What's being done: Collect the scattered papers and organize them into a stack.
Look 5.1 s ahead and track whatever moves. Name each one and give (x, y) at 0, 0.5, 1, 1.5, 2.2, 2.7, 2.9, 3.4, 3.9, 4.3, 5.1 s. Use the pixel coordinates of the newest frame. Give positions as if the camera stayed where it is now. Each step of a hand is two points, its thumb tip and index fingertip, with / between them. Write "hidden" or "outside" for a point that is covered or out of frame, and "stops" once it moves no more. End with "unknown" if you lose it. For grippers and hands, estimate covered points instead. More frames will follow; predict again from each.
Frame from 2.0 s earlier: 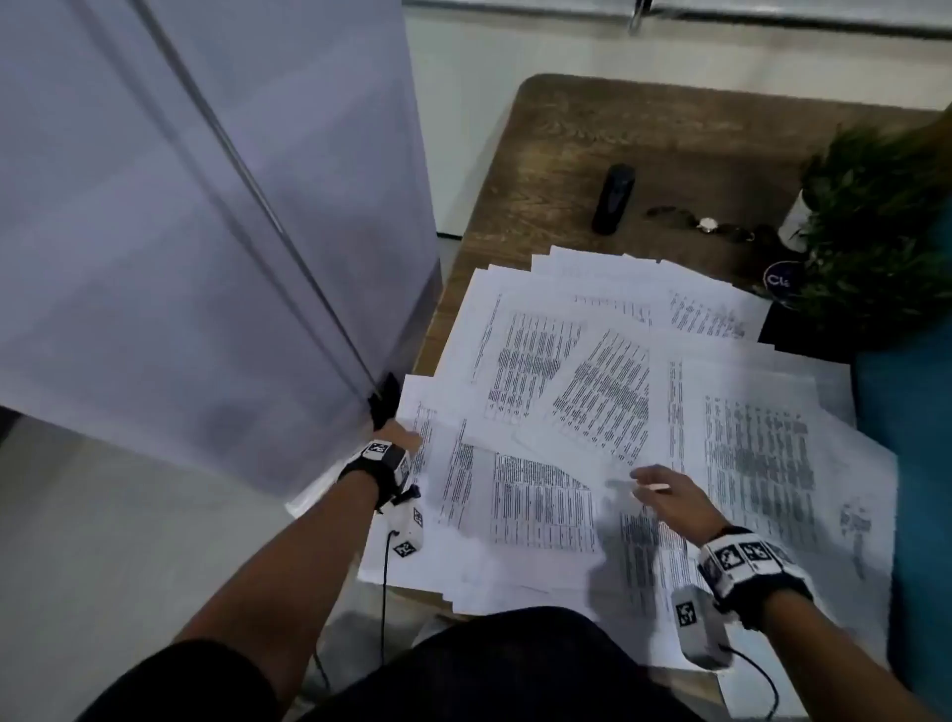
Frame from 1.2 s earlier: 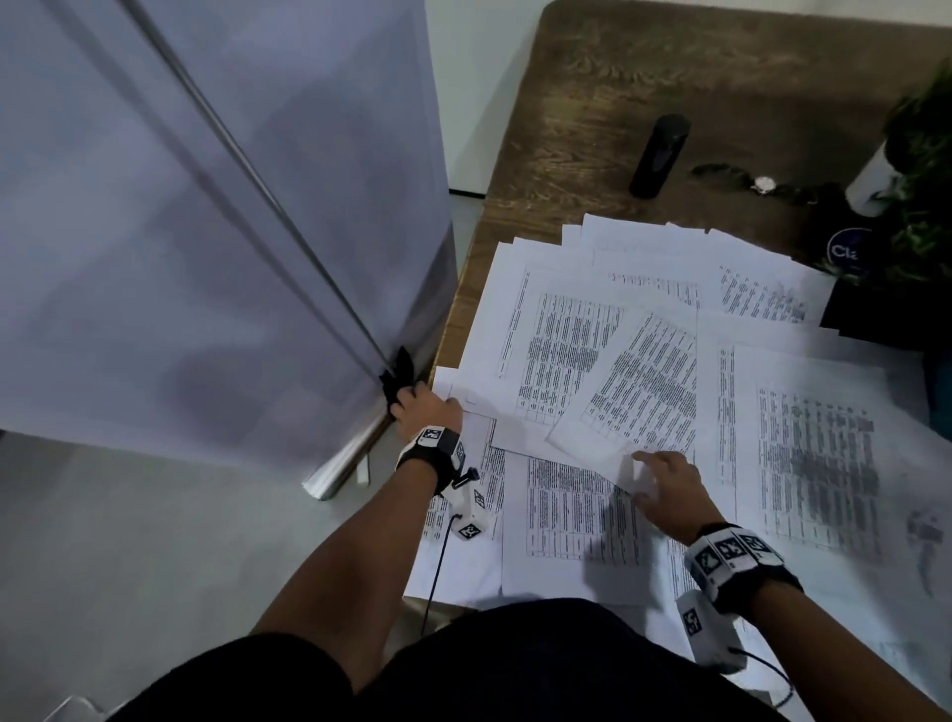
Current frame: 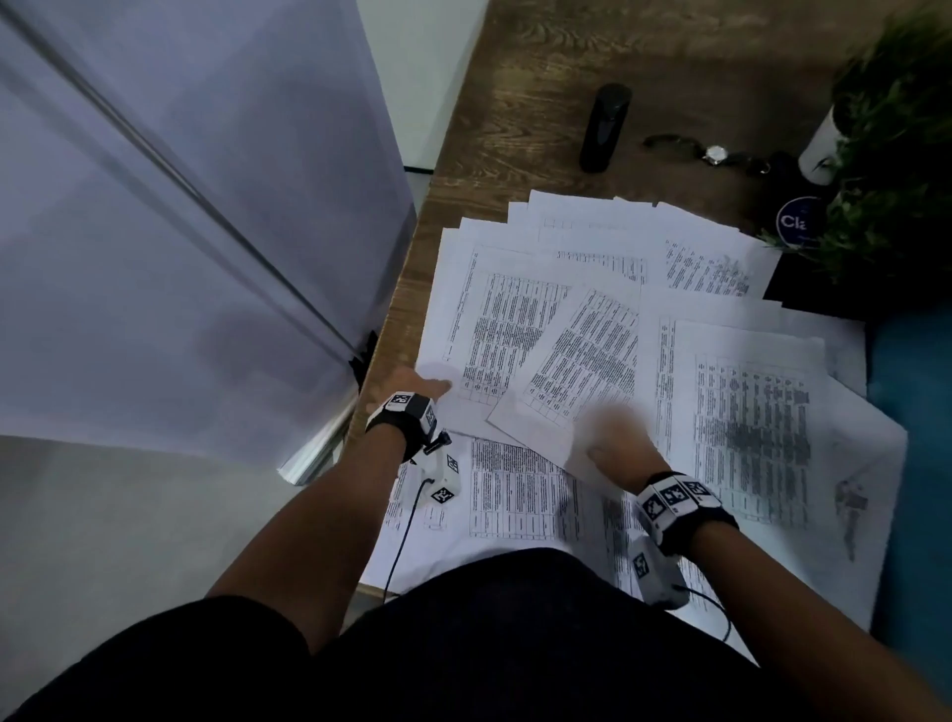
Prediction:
stack of printed papers: (513, 384) (513, 384) (513, 384) (521, 379) (537, 354) (572, 387) (576, 390) (561, 390) (529, 384) stops
few printed sheets: hidden hidden hidden hidden hidden hidden hidden hidden hidden (724, 488) (701, 500)
left hand: (455, 388)/(416, 387) (450, 383)/(416, 369) (452, 403)/(414, 383) (455, 399)/(428, 395) (454, 359)/(431, 351) (504, 366)/(467, 353) (504, 363)/(465, 352) (494, 371)/(472, 367) (492, 363)/(454, 354) (482, 357)/(462, 343) (482, 356)/(471, 331)
right hand: (597, 450)/(584, 422) (626, 445)/(617, 421) (624, 442)/(617, 418) (625, 448)/(616, 427) (747, 451)/(819, 442) (677, 414)/(739, 408) (694, 415)/(751, 426) (642, 414)/(679, 386) (631, 385)/(660, 352) (741, 437)/(776, 427) (724, 482)/(824, 493)

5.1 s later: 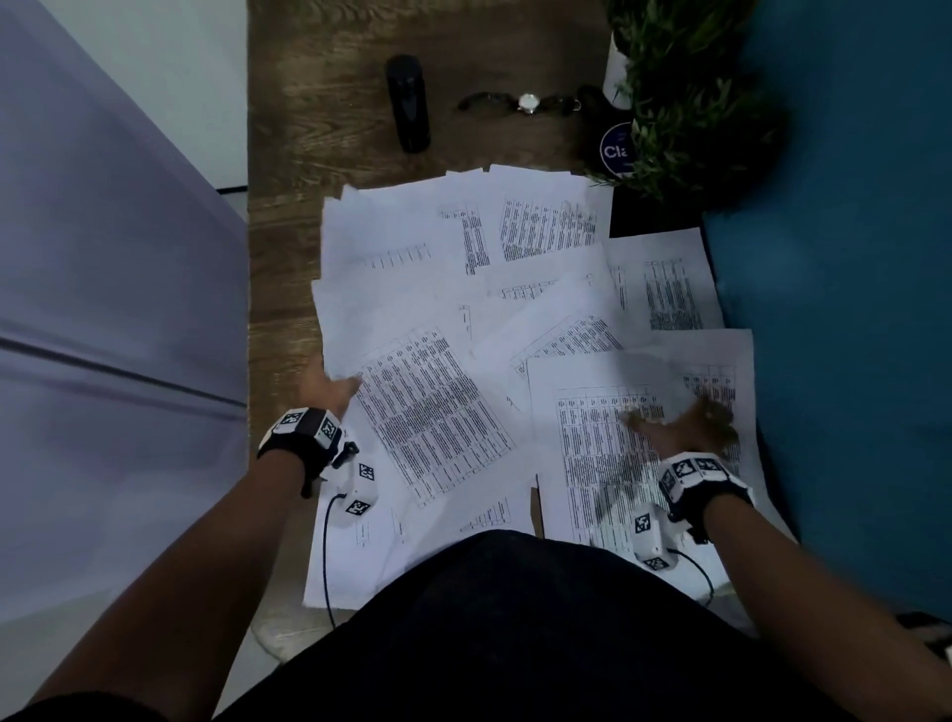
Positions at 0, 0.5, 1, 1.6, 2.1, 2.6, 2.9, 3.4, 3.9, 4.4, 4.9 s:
stack of printed papers: (424, 390) (406, 381) (412, 382) (396, 378) (437, 407) (434, 401) (425, 389) (408, 379) (413, 373) (365, 364) (362, 364)
few printed sheets: (610, 439) (581, 431) (624, 299) (516, 402) hidden hidden hidden hidden hidden hidden hidden
printed paper sheet: hidden hidden hidden hidden (567, 333) (560, 335) (573, 318) (530, 262) (416, 369) hidden hidden
left hand: (361, 380)/(342, 357) (335, 374)/(325, 364) (352, 374)/(324, 392) (355, 366)/(345, 372) (389, 381)/(372, 378) (368, 384)/(347, 387) (356, 363)/(344, 360) (358, 341)/(349, 359) (377, 375)/(352, 365) (309, 372)/(292, 357) (308, 371)/(283, 348)
right hand: (623, 417)/(704, 394) (615, 402)/(644, 372) (669, 232)/(669, 213) (560, 345)/(570, 338) (503, 341)/(518, 365) (592, 363)/(632, 337) (604, 351)/(617, 335) (557, 296)/(590, 274) (496, 365)/(502, 344) (556, 313)/(557, 303) (519, 310)/(524, 303)

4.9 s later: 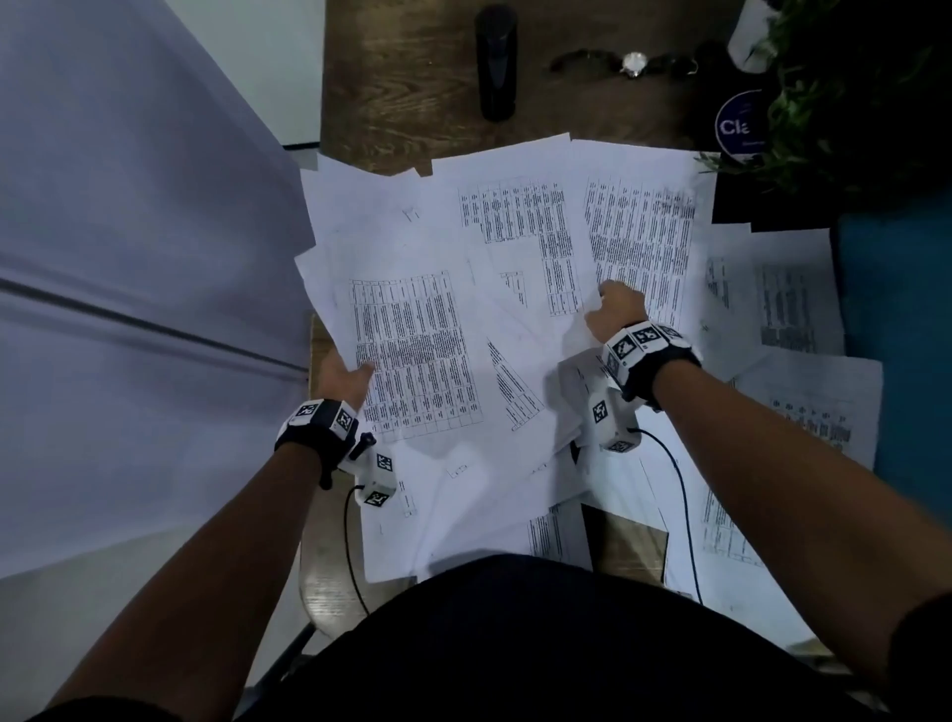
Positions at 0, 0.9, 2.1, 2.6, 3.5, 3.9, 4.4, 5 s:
stack of printed papers: (424, 357) (469, 390) (376, 487) (381, 476) (394, 480) (388, 482) (372, 484) (376, 488)
printed paper sheet: (513, 238) (501, 336) hidden hidden hidden hidden hidden hidden
printed paper sheet: hidden hidden (516, 477) (532, 380) (407, 490) hidden hidden hidden
few printed sheets: hidden hidden hidden (519, 609) (525, 496) (523, 495) (492, 499) (485, 485)
left hand: (370, 362)/(346, 334) (371, 316)/(390, 344) (310, 505)/(285, 483) (323, 482)/(312, 458) (339, 488)/(318, 467) (330, 489)/(292, 466) (309, 498)/(279, 477) (310, 506)/(286, 480)
right hand: (598, 311)/(603, 302) (607, 401)/(609, 368) (527, 502)/(553, 474) (607, 375)/(618, 344) (534, 486)/(545, 449) (534, 518)/(576, 495) (500, 513)/(541, 495) (499, 492)/(503, 486)

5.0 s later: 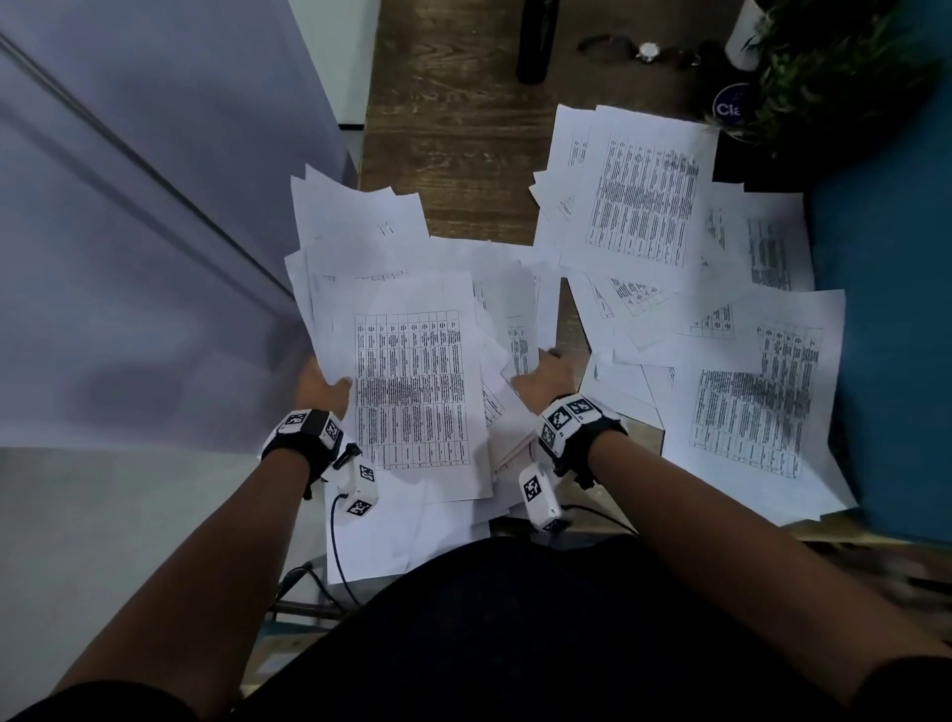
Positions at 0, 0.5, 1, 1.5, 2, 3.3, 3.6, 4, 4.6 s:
stack of printed papers: (405, 375) (408, 375) (436, 361) (460, 340) (451, 310) (437, 296) (439, 291) (450, 293) (476, 270)
few printed sheets: (518, 350) (510, 344) (628, 208) (564, 380) hidden hidden hidden hidden hidden
few printed sheets: (644, 201) (644, 201) (644, 201) (644, 201) (644, 201) (643, 237) (640, 244) (653, 161) (484, 268)
left hand: (345, 380)/(322, 359) (351, 378)/(325, 361) (380, 359)/(356, 330) (432, 331)/(412, 327) (398, 293)/(377, 269) (383, 277)/(370, 270) (386, 275)/(367, 267) (395, 270)/(368, 260) (440, 240)/(423, 250)
right hand: (519, 384)/(522, 380) (502, 366)/(522, 367) (692, 180)/(709, 149) (611, 349)/(626, 325) (649, 294)/(640, 283) (668, 275)/(728, 244) (649, 281)/(703, 273) (680, 173)/(694, 154) (553, 292)/(545, 272)

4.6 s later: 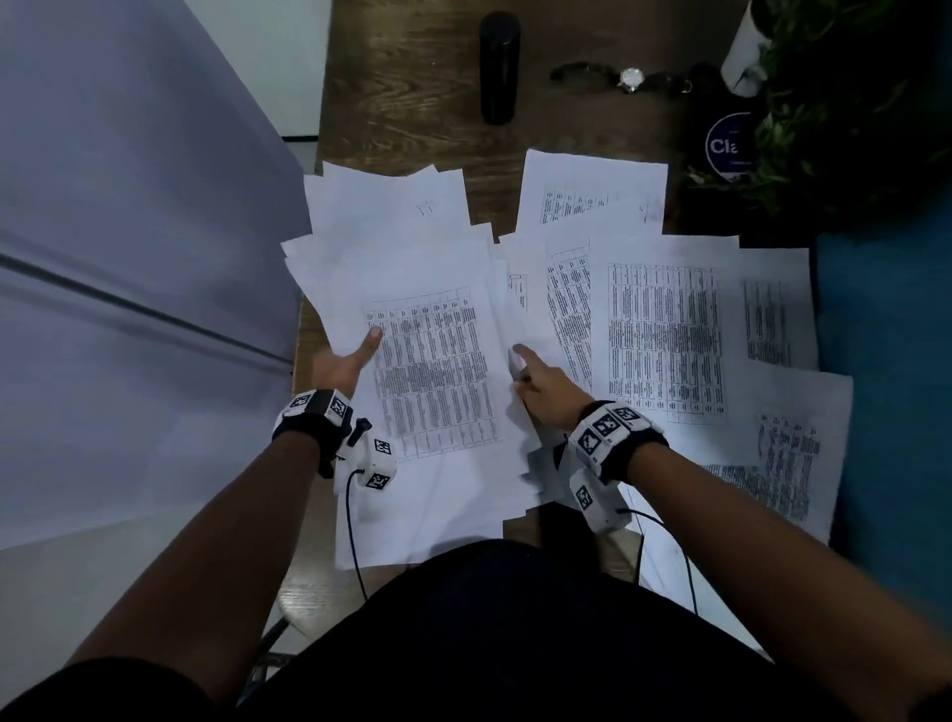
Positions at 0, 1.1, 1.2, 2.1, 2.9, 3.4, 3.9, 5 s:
stack of printed papers: (428, 365) (381, 367) (379, 368) (434, 380) (438, 379) (407, 362) (461, 376) (424, 367)
few printed sheets: (666, 339) (625, 348) (626, 352) (633, 352) (800, 239) (524, 361) (487, 399) hidden
left hand: (387, 336)/(367, 347) (344, 366)/(308, 361) (348, 364)/(305, 369) (401, 374)/(347, 355) (397, 376)/(383, 374) (398, 359)/(368, 365) (406, 363)/(363, 364) (376, 355)/(340, 345)
right hand: (518, 382)/(511, 354) (692, 356)/(764, 360) (745, 386)/(813, 398) (715, 422)/(740, 417) outside (591, 321)/(604, 311) (544, 367)/(573, 372) (693, 363)/(753, 357)

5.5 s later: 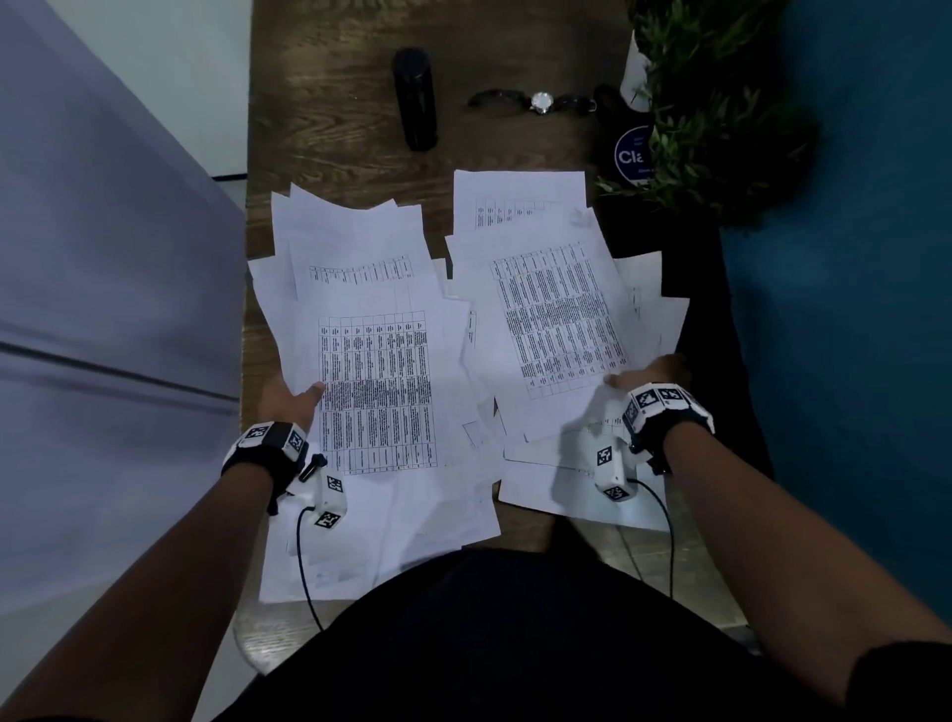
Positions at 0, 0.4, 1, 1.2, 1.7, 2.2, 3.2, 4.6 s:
stack of printed papers: (375, 387) (376, 388) (383, 410) (386, 379) (387, 388) (383, 388) (384, 391) (399, 386)
few printed sheets: (558, 320) (523, 293) (363, 308) (365, 341) hidden hidden hidden hidden
printed paper sheet: (518, 197) (518, 197) (518, 197) (518, 197) (518, 197) (480, 247) (396, 169) (369, 400)
left hand: (323, 382)/(292, 374) (324, 380)/(289, 376) (294, 373)/(291, 377) (298, 348)/(307, 351) (359, 392)/(322, 391) (348, 403)/(322, 395) (353, 400)/(326, 402) (355, 385)/(339, 377)
right hand: (608, 377)/(685, 366) (572, 330)/(578, 286) (464, 350)/(487, 294) (469, 388)/(478, 334) (558, 337)/(614, 308) (536, 343)/(596, 328) (488, 247)/(498, 187) (512, 372)/(526, 348)

